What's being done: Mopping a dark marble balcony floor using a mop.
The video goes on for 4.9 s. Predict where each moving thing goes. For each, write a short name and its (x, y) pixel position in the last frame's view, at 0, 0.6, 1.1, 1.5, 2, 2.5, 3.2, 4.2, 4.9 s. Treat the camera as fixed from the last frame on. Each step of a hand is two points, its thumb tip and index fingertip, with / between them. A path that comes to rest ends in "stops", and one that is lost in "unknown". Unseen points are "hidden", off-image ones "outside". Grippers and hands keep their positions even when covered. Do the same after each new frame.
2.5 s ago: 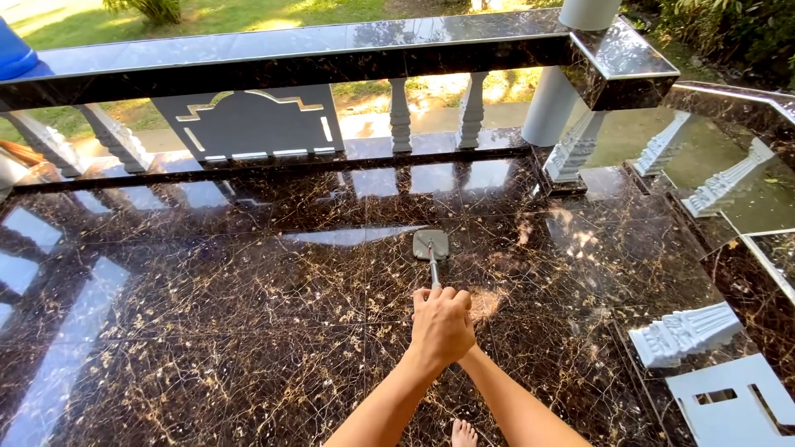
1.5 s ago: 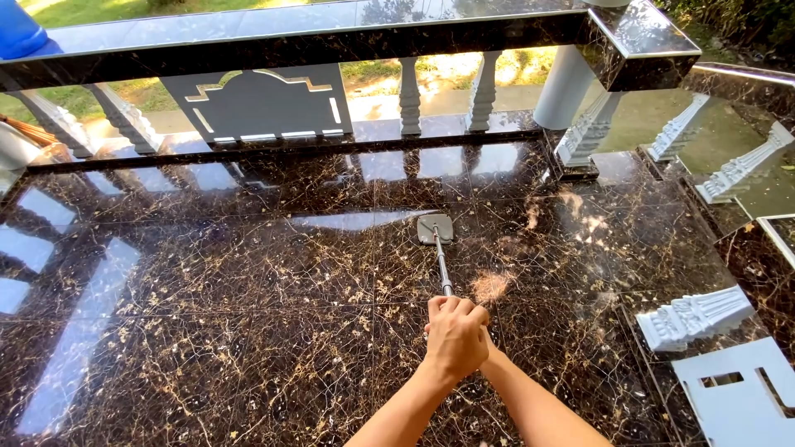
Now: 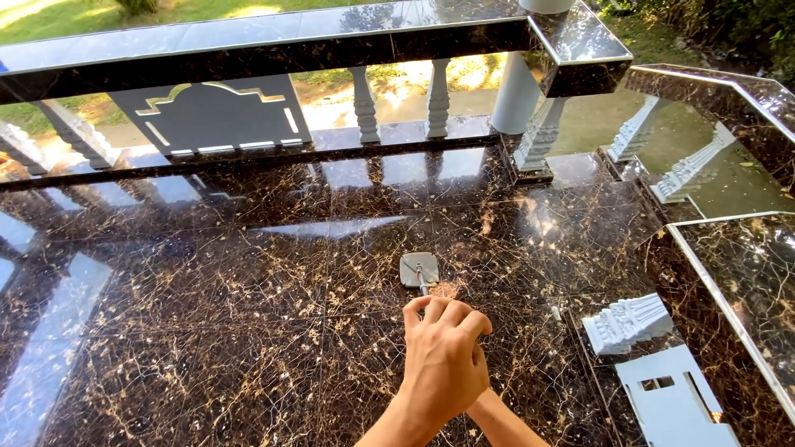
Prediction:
gray flat mop with metal handle: (422, 284) (427, 207) (419, 161) (421, 141) (421, 131) (407, 125) (404, 190) (396, 252) (316, 309)
left hand: (469, 340)/(483, 330) (455, 250)/(460, 246) (448, 183)/(456, 173) (452, 167)/(457, 162) (445, 160)/(451, 158) (440, 139)/(446, 130) (441, 236)/(449, 227) (434, 300)/(434, 296) (345, 367)/(354, 353)
right hand: (421, 348)/(419, 327) (421, 270)/(416, 270) (439, 197)/(440, 195) (415, 195)/(419, 189) (421, 183)/(416, 180) (401, 174)/(403, 160) (404, 247)/(412, 230) (399, 290)/(390, 288) (314, 347)/(314, 341)

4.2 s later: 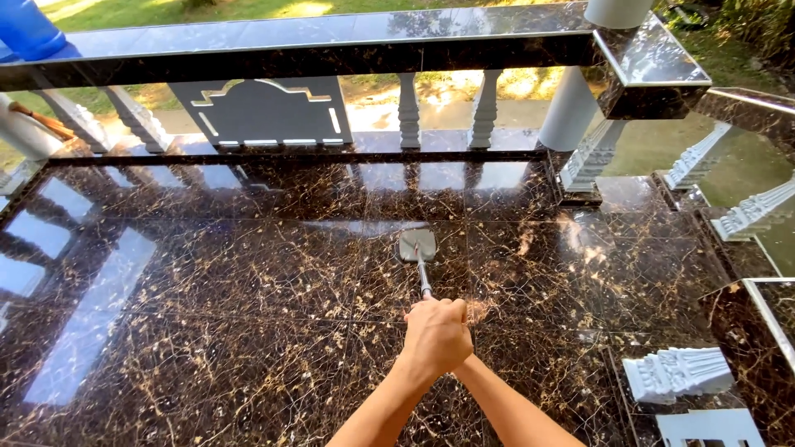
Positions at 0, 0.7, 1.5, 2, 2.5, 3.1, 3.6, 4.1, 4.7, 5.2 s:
gray flat mop with metal handle: (422, 269) (339, 324) (326, 298) (256, 339) (285, 268) (300, 226) (306, 217) (255, 241) (203, 290) (225, 267)
left hand: (457, 324)/(458, 321) (363, 390)/(374, 377) (325, 390)/(344, 378) (261, 437)/(289, 414) (301, 344)/(313, 331) (295, 265)/(308, 252) (317, 267)/(322, 260) (244, 284)/(259, 276) (168, 367)/(179, 348) (200, 341)/(217, 332)
right hand: (421, 307)/(412, 304) (334, 359)/(334, 352) (311, 361)/(329, 331) (255, 383)/(271, 376) (284, 318)/(291, 301) (302, 261)/(307, 254) (312, 252)/(311, 249) (251, 274)/(254, 261) (222, 327)/(230, 334) (227, 316)/(228, 306)

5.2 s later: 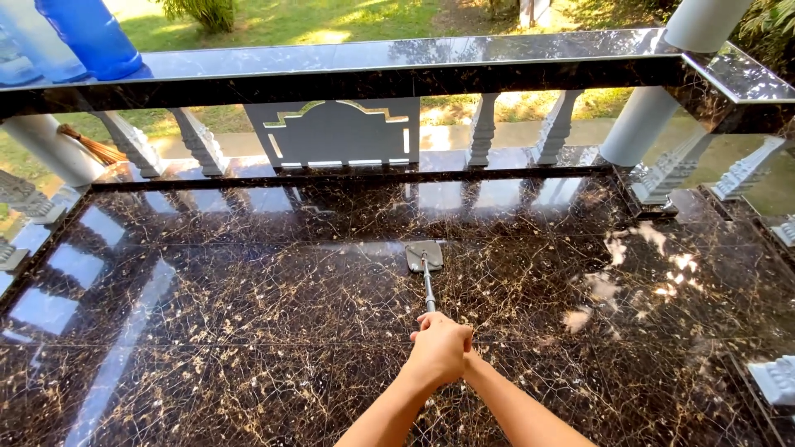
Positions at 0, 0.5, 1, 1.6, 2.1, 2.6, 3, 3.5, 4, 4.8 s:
gray flat mop with metal handle: (429, 283) (422, 284) (430, 263) (428, 262) (420, 276) (373, 288) (373, 277) (327, 313) (350, 252) (359, 222)
left hand: (441, 360)/(453, 350) (444, 358)/(448, 350) (449, 333)/(456, 328) (459, 325)/(464, 317) (438, 340)/(444, 336) (406, 366)/(408, 350) (396, 346)/(395, 339) (348, 393)/(356, 373) (365, 313)/(370, 299) (373, 274)/(380, 267)
right hand: (421, 335)/(420, 324) (403, 340)/(422, 338) (416, 315)/(419, 312) (422, 306)/(421, 309) (403, 327)/(401, 315) (367, 347)/(366, 332) (366, 324)/(365, 318) (329, 371)/(328, 344) (347, 299)/(346, 281) (357, 266)/(353, 258)

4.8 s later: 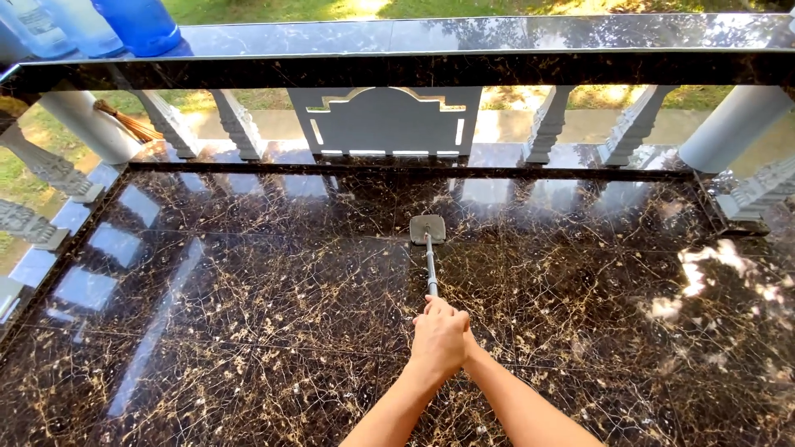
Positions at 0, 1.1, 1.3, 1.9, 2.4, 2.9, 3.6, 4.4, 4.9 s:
gray flat mop with metal handle: (431, 262) (404, 287) (388, 288) (368, 289) (336, 311) (346, 306) (369, 359) outside outside
left hand: (453, 334)/(460, 326) (428, 373)/(450, 363) (413, 369)/(431, 352) (376, 371)/(391, 362) (355, 397)/(372, 388) (355, 390)/(367, 384) outside outside outside
right hand: (425, 312)/(419, 299) (391, 347)/(388, 327) (379, 346)/(374, 331) (359, 359)/(359, 341) (336, 374)/(340, 350) (337, 368)/(334, 356) (364, 416)/(365, 408) outside outside

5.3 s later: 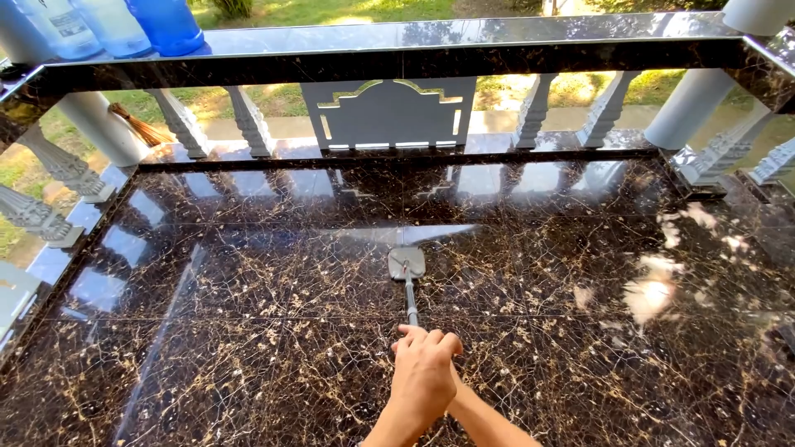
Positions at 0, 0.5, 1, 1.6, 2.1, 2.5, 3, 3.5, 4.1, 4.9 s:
gray flat mop with metal handle: (410, 292) (385, 259) (362, 249) (384, 187) (388, 154) (387, 147) (366, 194) (329, 240) (352, 188) (363, 155)
left hand: (441, 363)/(456, 351) (407, 323)/(421, 316) (382, 305)/(398, 294) (398, 227)/(407, 226) (399, 188)/(405, 187) (392, 184)/(402, 182) (374, 231)/(383, 226) (341, 275)/(356, 268) (361, 230)/(368, 227) (369, 198)/(375, 195)
right hand: (404, 350)/(399, 330) (381, 309)/(384, 302) (362, 303)/(369, 286) (385, 237)/(383, 224) (385, 201)/(382, 193) (377, 192)/(378, 185) (344, 251)/(354, 245) (322, 291)/(325, 279) (346, 238)/(347, 229) (352, 203)/(356, 192)

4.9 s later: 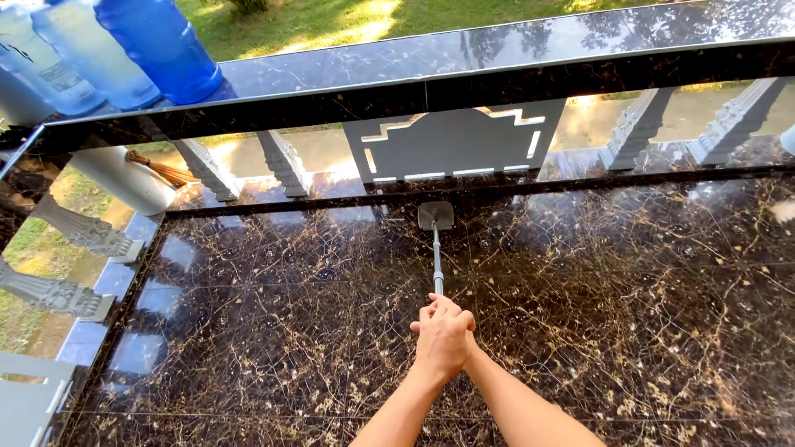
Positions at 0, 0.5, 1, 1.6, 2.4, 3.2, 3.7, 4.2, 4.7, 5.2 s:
gray flat mop with metal handle: (437, 252) (410, 366) outside outside outside outside outside outside outside outside
left hand: (458, 331)/(467, 327) outside outside outside outside outside outside outside outside outside
right hand: (424, 317)/(426, 296) outside/(398, 418) outside outside outside outside outside outside outside outside

